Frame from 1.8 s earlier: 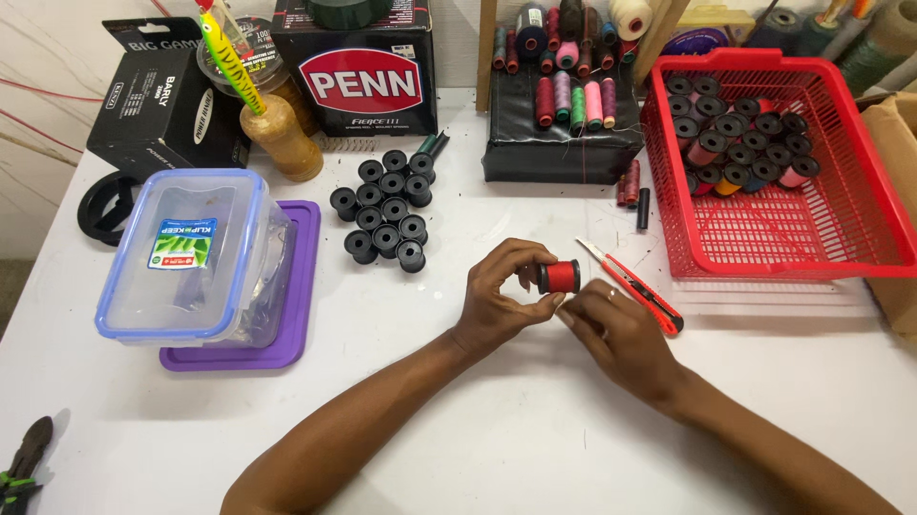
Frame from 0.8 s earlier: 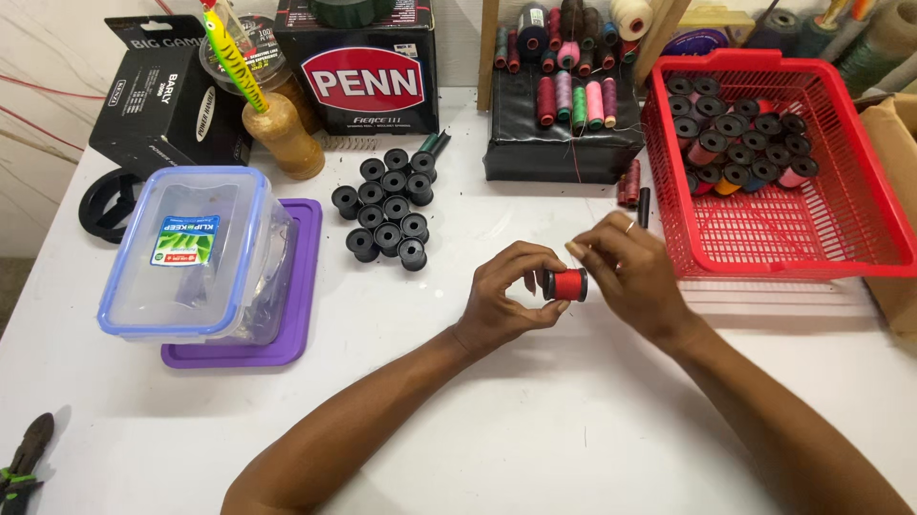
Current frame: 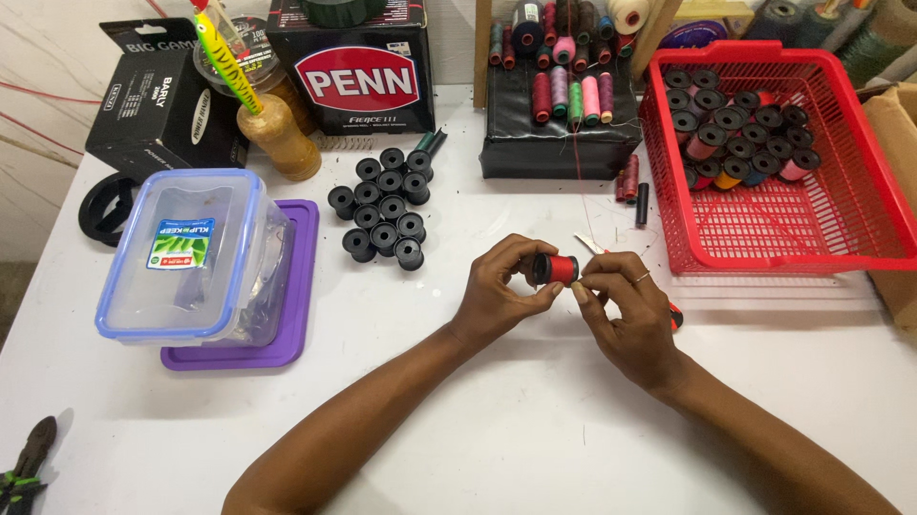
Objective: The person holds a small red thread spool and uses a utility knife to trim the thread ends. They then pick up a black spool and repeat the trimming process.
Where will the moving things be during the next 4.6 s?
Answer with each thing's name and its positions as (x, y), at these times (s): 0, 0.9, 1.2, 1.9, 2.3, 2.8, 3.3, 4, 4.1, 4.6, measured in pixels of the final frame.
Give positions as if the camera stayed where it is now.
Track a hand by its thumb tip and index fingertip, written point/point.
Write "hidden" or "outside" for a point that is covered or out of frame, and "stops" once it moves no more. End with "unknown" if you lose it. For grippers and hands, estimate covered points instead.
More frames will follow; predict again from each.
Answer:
small red thread spool: (556, 269) (558, 273) (556, 265) (530, 256) (529, 255) (526, 253) (526, 252) (527, 251) (528, 252) (516, 244)
red utility knife: (671, 313) (671, 313) (671, 313) (607, 265) (619, 264) (594, 303) (593, 323) (600, 330) (602, 330) (610, 327)
left hand: (562, 285)/(554, 252) (574, 302)/(564, 242) (570, 289)/(558, 235) (540, 272)/(536, 231) (537, 270)/(534, 228) (538, 268)/(532, 228) (537, 264)/(532, 223) (540, 264)/(533, 226) (541, 265)/(535, 227) (530, 256)/(524, 219)
right hand: (579, 286)/(579, 289) (583, 263)/(577, 266) (583, 259)/(573, 262) (616, 273)/(609, 246) (610, 274)/(604, 247) (562, 247)/(567, 270) (555, 271)/(573, 287) (556, 271)/(576, 291) (558, 271)/(581, 290) (565, 266)/(590, 275)

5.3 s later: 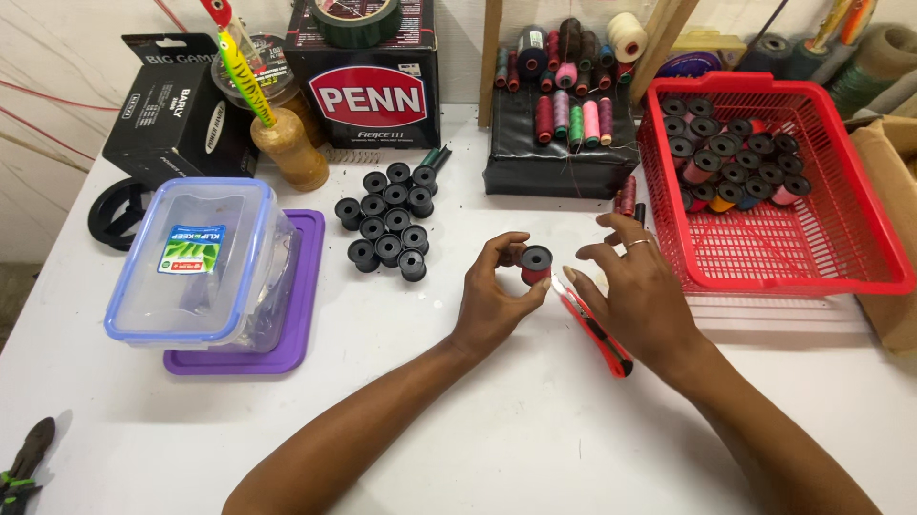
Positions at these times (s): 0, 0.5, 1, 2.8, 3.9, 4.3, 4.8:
small red thread spool: (536, 265) (567, 272) (780, 204) (704, 250) stops
empty black spool: (420, 202) (420, 202) (420, 202) (420, 202) (478, 184) (500, 178) (570, 228)
left hand: (546, 282)/(527, 235) (567, 307)/(542, 236) (549, 281)/(553, 274) (534, 281)/(539, 277) (424, 204)/(421, 191) (497, 193)/(486, 190) (565, 243)/(560, 209)
right hand: (576, 273)/(583, 256) (557, 291)/(560, 251) (770, 210)/(790, 174) (729, 399)/(752, 414) (581, 249)/(575, 257) (595, 236)/(587, 238) (586, 238)/(579, 212)

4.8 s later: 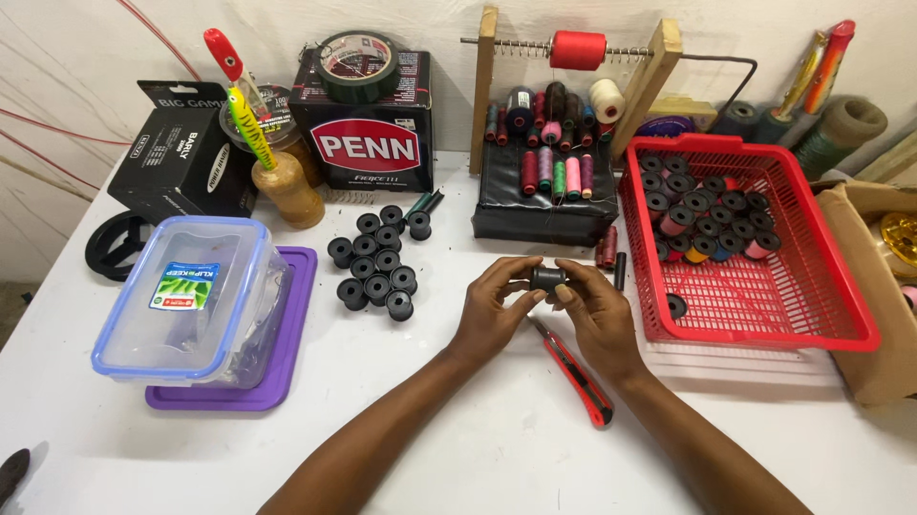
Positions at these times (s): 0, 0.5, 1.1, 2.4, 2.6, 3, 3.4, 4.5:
empty black spool: (547, 279) (544, 281) (544, 283) (521, 267) (529, 271) (546, 287) (556, 292) (543, 299)
left hand: (544, 292)/(538, 259) (541, 294)/(538, 266) (542, 296)/(539, 268) (514, 269)/(513, 252) (526, 274)/(521, 257) (543, 305)/(536, 278) (551, 310)/(545, 283) (551, 317)/(539, 284)
right hand: (563, 289)/(557, 263) (561, 293)/(557, 267) (561, 292)/(557, 267) (563, 260)/(566, 258) (569, 261)/(565, 264) (551, 318)/(554, 306) (557, 319)/(562, 315) (545, 280)/(542, 271)

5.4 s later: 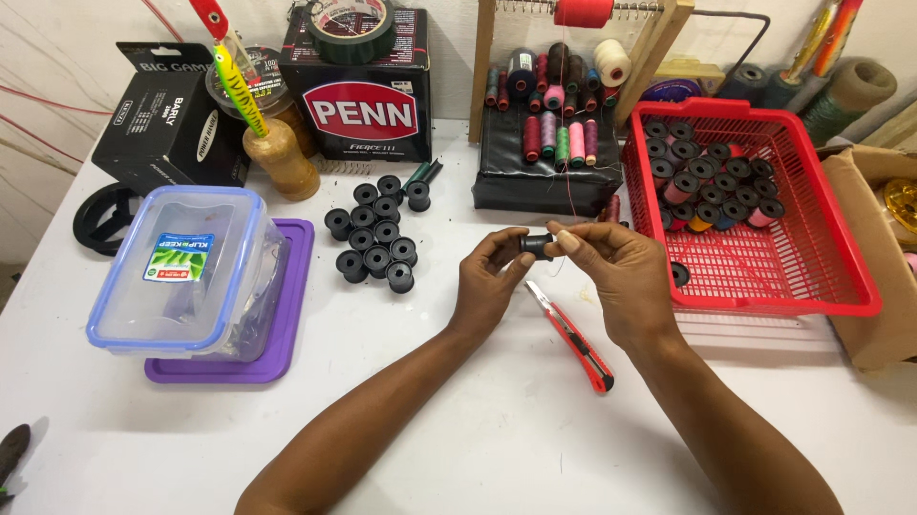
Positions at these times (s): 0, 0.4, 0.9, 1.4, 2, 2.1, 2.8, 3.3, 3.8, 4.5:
empty black spool: (537, 246) (552, 264) (557, 271) (551, 267) (551, 275) (551, 275) (552, 270) (555, 270) (560, 278) (558, 282)
left hand: (534, 256)/(528, 232) (545, 270)/(543, 246) (556, 280)/(548, 252) (553, 277)/(542, 250) (554, 289)/(538, 259) (552, 288)/(536, 262) (549, 282)/(533, 256) (556, 287)/(540, 252) (562, 293)/(554, 258) (558, 294)/(550, 269)
right hand: (555, 234)/(560, 225) (557, 228)/(562, 219) (567, 214)/(566, 206) (547, 249)/(545, 247) (545, 244)/(544, 243) (554, 238)/(551, 239) (557, 237)/(553, 241) (556, 238)/(555, 241) (559, 238)/(556, 244) (572, 224)/(567, 234)

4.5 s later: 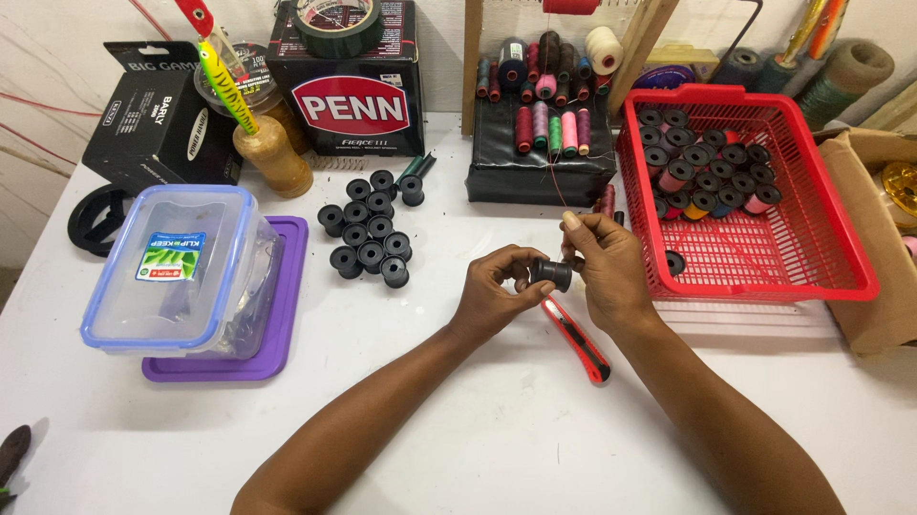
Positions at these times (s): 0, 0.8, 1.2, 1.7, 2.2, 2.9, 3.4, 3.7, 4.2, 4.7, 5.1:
empty black spool: (552, 273) (529, 253) (533, 262) (538, 265) (541, 263) (543, 266) (538, 256) (545, 257) stops
left hand: (552, 285)/(544, 260) (531, 256)/(524, 246) (528, 260)/(519, 256) (543, 275)/(527, 254) (540, 279)/(530, 257) (541, 276)/(531, 261) (534, 266)/(526, 237) (546, 277)/(532, 234) (546, 275)/(534, 246) stops
right hand: (565, 214)/(561, 224) (530, 281)/(538, 234) (538, 275)/(541, 249) (564, 236)/(545, 216) (551, 243)/(559, 230) (551, 238)/(559, 223) (545, 247)/(548, 226) (555, 238)/(558, 224) (559, 233)/(549, 234) (549, 248)/(540, 247) (553, 255)/(549, 210)

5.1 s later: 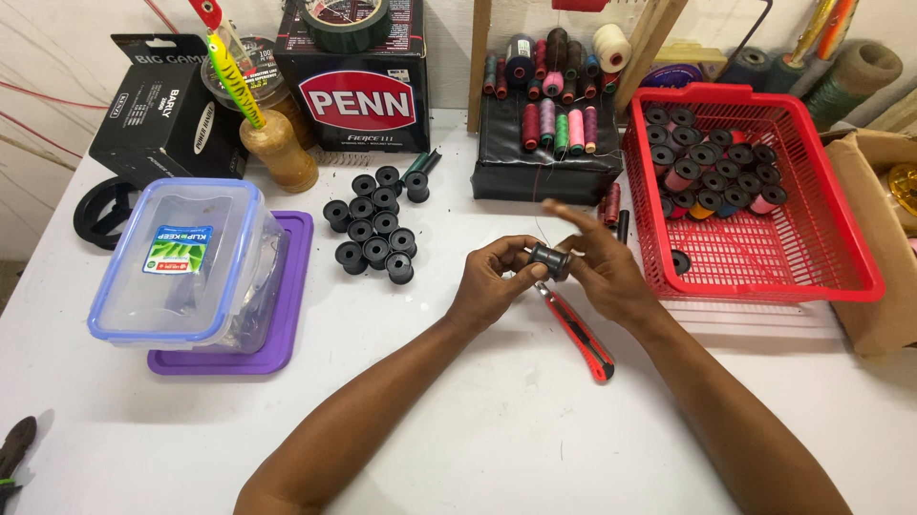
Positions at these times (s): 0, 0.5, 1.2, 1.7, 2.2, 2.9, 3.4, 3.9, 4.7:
empty black spool: (550, 260) (545, 258) (547, 256) (548, 251) (548, 252) (555, 263) (562, 280) (558, 264) (574, 282)
left hand: (546, 268)/(541, 247) (545, 265)/(542, 245) (538, 257)/(542, 242) (539, 257)/(540, 238) (550, 270)/(538, 236) (554, 280)/(549, 242) (559, 296)/(556, 266) (556, 282)/(553, 244) (563, 285)/(550, 287)
right hand: (559, 254)/(554, 208) (557, 252)/(552, 248) (555, 255)/(547, 244) (549, 266)/(552, 228) (557, 269)/(552, 234) (604, 242)/(565, 217) (580, 237)/(540, 279) (625, 245)/(588, 215) (567, 301)/(593, 280)

